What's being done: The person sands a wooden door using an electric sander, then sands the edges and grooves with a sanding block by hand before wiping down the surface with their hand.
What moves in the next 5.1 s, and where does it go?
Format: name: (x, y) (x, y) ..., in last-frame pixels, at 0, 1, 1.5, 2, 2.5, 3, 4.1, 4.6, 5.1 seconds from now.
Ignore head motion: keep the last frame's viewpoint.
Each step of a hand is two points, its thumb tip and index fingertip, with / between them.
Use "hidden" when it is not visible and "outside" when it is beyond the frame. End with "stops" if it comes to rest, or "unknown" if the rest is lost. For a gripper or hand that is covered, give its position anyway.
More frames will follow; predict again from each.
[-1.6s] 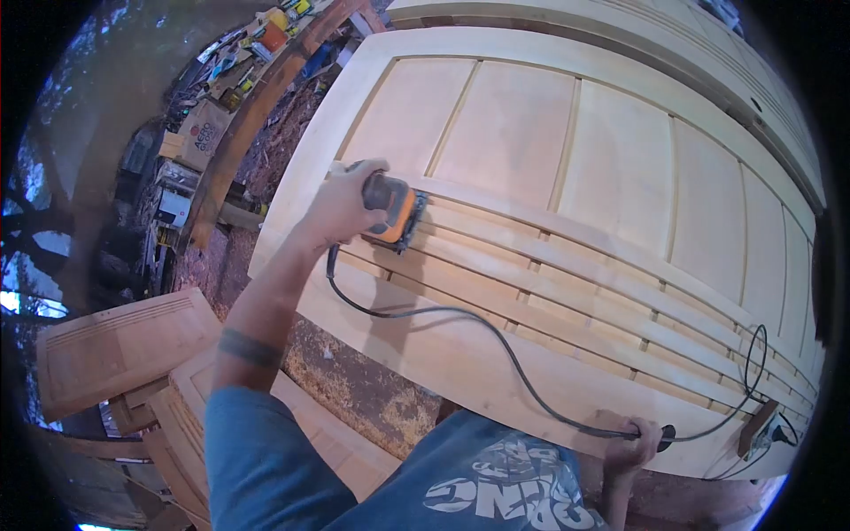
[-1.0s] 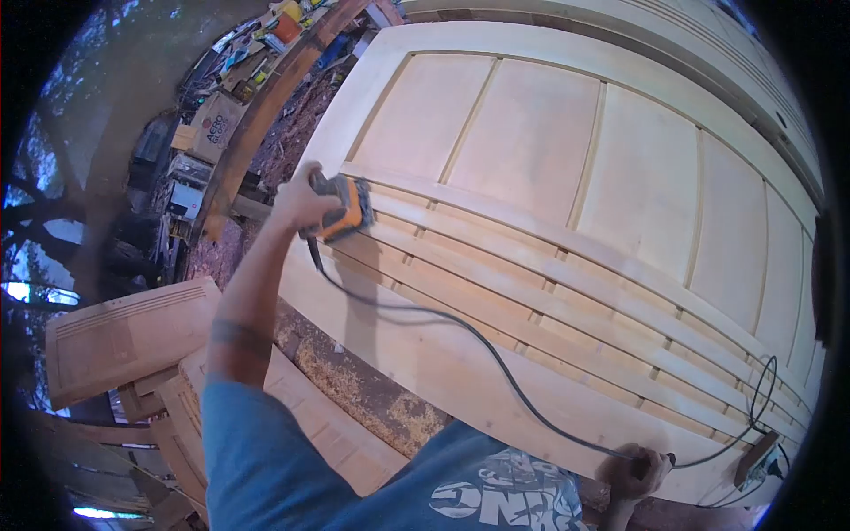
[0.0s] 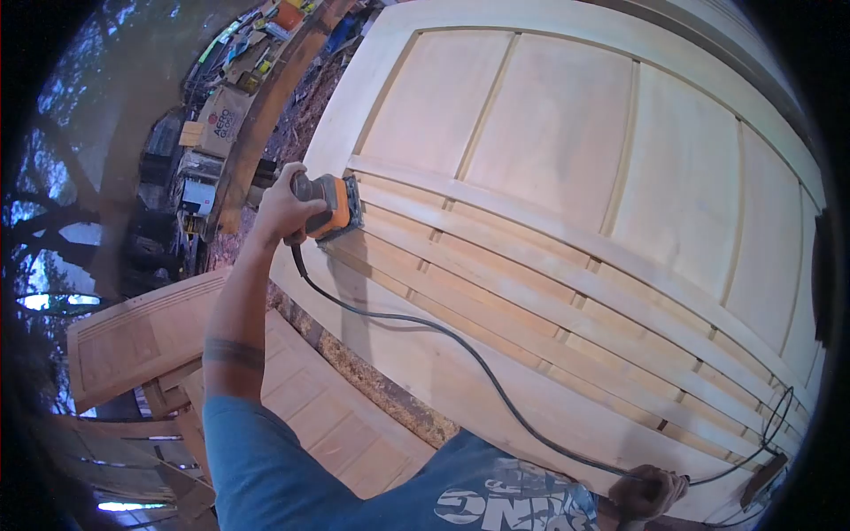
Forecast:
orange and grey electric sander: (327, 207) (517, 281) (596, 335) (481, 277) (521, 293) (641, 344) (758, 436) (777, 448) hidden
black power cord: (478, 358) (589, 443) (619, 458) (579, 434) (592, 444) (621, 466) outside outside outside
left hand: (320, 206)/(301, 169) (505, 289)/(505, 220) (592, 345)/(605, 273) (471, 283)/(464, 220) (519, 300)/(514, 229) (634, 359)/(647, 289) (772, 434)/(788, 393) unknown
right hand: (660, 469)/(661, 471) (648, 500)/(659, 501) (668, 510)/(671, 511) (690, 491)/(692, 497) (692, 495)/(688, 499) (687, 499)/(684, 504) outside outside outside

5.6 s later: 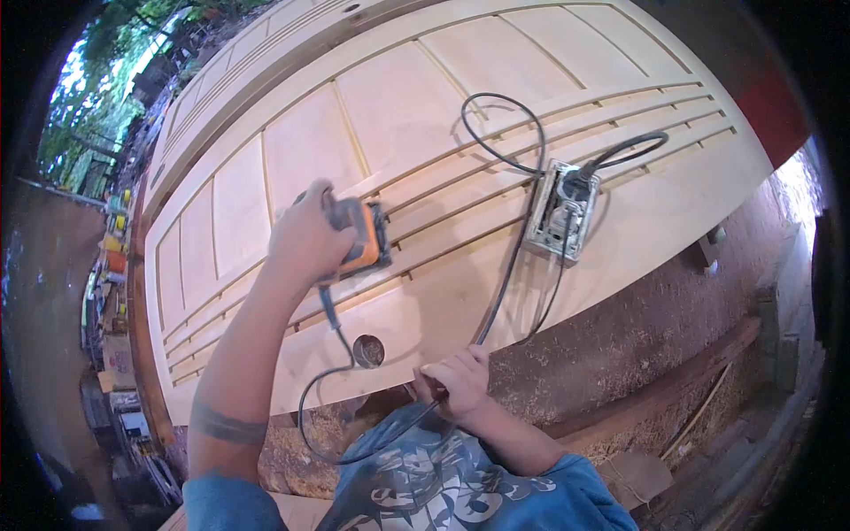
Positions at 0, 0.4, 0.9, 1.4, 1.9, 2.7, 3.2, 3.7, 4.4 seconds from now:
orange and grey electric sander: (357, 236) (347, 256) (488, 208) (314, 282) (307, 279) (216, 343) (251, 308) (212, 330) (262, 264)
black power cord: (398, 434) (416, 426) (427, 400) (390, 413) (389, 411) (357, 442) (366, 429) (355, 429) (364, 435)
left hand: (344, 232)/(326, 189) (338, 262)/(322, 215) (488, 177)/(479, 151) (303, 286)/(288, 243) (298, 273)/(286, 239) (212, 345)/(193, 321) (245, 312)/(230, 277) (206, 329)/(186, 308) (259, 260)/(242, 229)
right hand: (415, 371)/(423, 369) (442, 349)/(449, 346) (446, 346)/(452, 347) (426, 335)/(430, 336) (423, 326)/(422, 325) (418, 327)/(420, 331) (418, 323)/(421, 333) (424, 321)/(426, 331) (425, 320)/(427, 331)

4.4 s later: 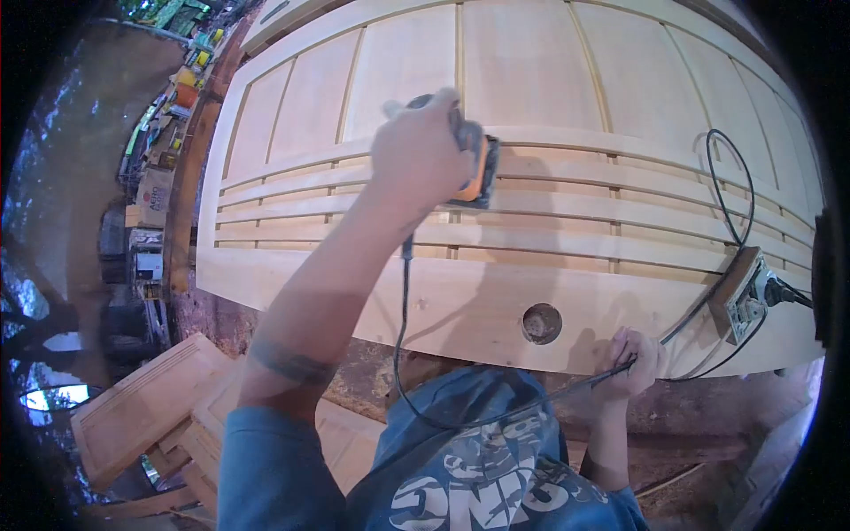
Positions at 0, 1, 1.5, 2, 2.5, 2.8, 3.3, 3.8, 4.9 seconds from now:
orange and grey electric sander: (467, 162) (354, 178) (306, 196) (370, 212) (290, 216) (249, 220) (298, 216) (261, 216) (206, 231)
black power cord: (498, 418) (476, 415) (481, 410) (492, 406) (460, 398) (402, 383) (401, 378) (408, 370) (309, 300)
left hand: (467, 155)/(454, 101) (338, 155)/(322, 141) (296, 181)/(271, 158) (360, 219)/(344, 167) (281, 219)/(268, 181) (241, 221)/(228, 189) (290, 224)/(281, 180) (256, 224)/(249, 188) (202, 232)/(191, 216)
right hand: (626, 328)/(623, 339) (621, 326)/(628, 324) (629, 327)/(629, 338) (632, 330)/(630, 338) (633, 330)/(636, 333) (548, 330)/(552, 334) (528, 323)/(532, 323) (552, 331)/(563, 326) (407, 304)/(407, 291)

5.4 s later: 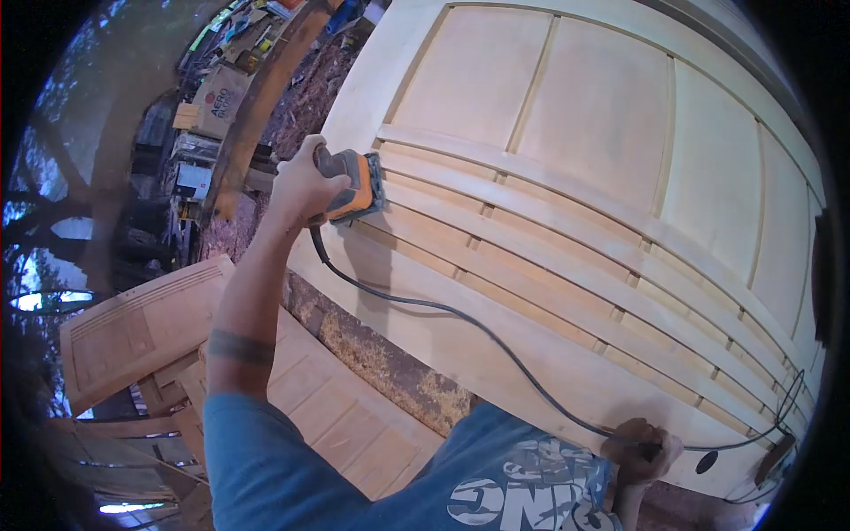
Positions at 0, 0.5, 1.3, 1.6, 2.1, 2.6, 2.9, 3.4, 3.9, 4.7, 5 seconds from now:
orange and grey electric sander: (351, 185) (344, 177) (336, 165) (375, 188) (343, 167) (409, 214) (376, 206) (562, 299) (484, 274) (383, 202) (340, 190)
black power cord: (498, 342) (489, 341) (482, 326) (511, 348) (504, 340) (547, 367) (536, 387) (588, 414) (577, 427) (535, 393) (520, 378)
left hand: (344, 183)/(319, 142) (339, 177)/(319, 136) (334, 164)/(315, 125) (366, 194)/(351, 144) (339, 164)/(317, 128) (402, 220)/(382, 158) (375, 208)/(355, 160) (539, 314)/(565, 244) (472, 285)/(467, 216) (375, 202)/(356, 152) (336, 187)/(313, 149)
right hand: (644, 431)/(657, 432) (647, 433)/(658, 430) (651, 434)/(661, 431) (655, 432)/(659, 437) (647, 430)/(658, 432) (655, 434)/(660, 438) (654, 433)/(659, 437) (664, 452)/(669, 456) (659, 458)/(670, 457) (655, 439)/(661, 450) (650, 436)/(657, 448)

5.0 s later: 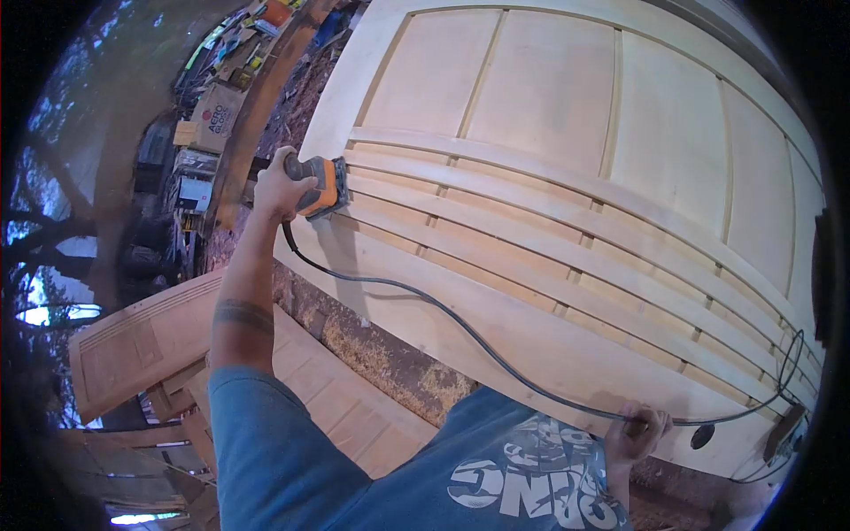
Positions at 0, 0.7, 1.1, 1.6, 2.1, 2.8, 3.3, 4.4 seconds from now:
orange and grey electric sander: (317, 186) (306, 218) (330, 222) (325, 210) (347, 195) (313, 186) (335, 184) (646, 309)
black power cord: (485, 345) (456, 365) (473, 372) (472, 362) (480, 346) (462, 342) (467, 349) (647, 472)
left hand: (314, 183)/(293, 153) (298, 226)/(285, 187) (318, 232)/(308, 188) (309, 218)/(302, 180) (337, 203)/(325, 161) (306, 190)/(295, 154) (325, 191)/(316, 150) (634, 316)/(660, 254)
right hand: (628, 402)/(636, 415) (631, 403)/(633, 409) (628, 405)/(634, 415) (626, 401)/(631, 414) (628, 401)/(632, 409) (629, 397)/(634, 407) (632, 403)/(637, 408) (725, 471)/(727, 474)

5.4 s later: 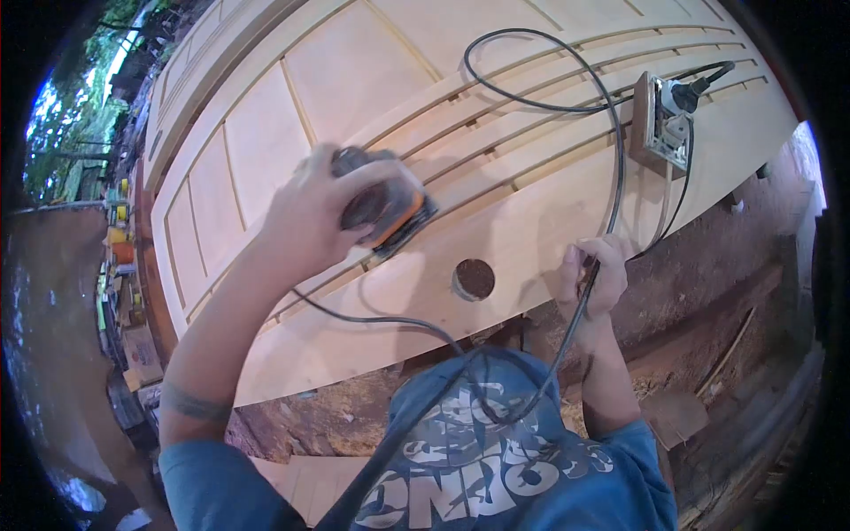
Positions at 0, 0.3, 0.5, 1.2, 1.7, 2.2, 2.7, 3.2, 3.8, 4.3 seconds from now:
orange and grey electric sander: (385, 202) (265, 280) (277, 271) (500, 135) (398, 191) (537, 114) (377, 172) (274, 270) (205, 338) (191, 356)
black power cord: (518, 416) (432, 368) (443, 374) (457, 411) (466, 395) (480, 401) (443, 412) (345, 428) (224, 391) (220, 362)
left hand: (361, 227)/(382, 171) (254, 303)/(258, 275) (264, 298)/(270, 271) (475, 146)/(527, 103) (369, 219)/(411, 176) (528, 124)/(548, 71) (305, 211)/(315, 174) (300, 433)/(301, 428) (301, 420)/(300, 416) (314, 445)/(317, 441)
right hand: (568, 246)/(579, 241) (503, 259)/(513, 259) (504, 259)/(516, 260) (532, 265)/(547, 263) (520, 264)/(532, 267) (572, 309)/(572, 225) (355, 179)/(355, 116) (292, 274)/(248, 244) (211, 335)/(186, 321) (188, 356)/(172, 345)

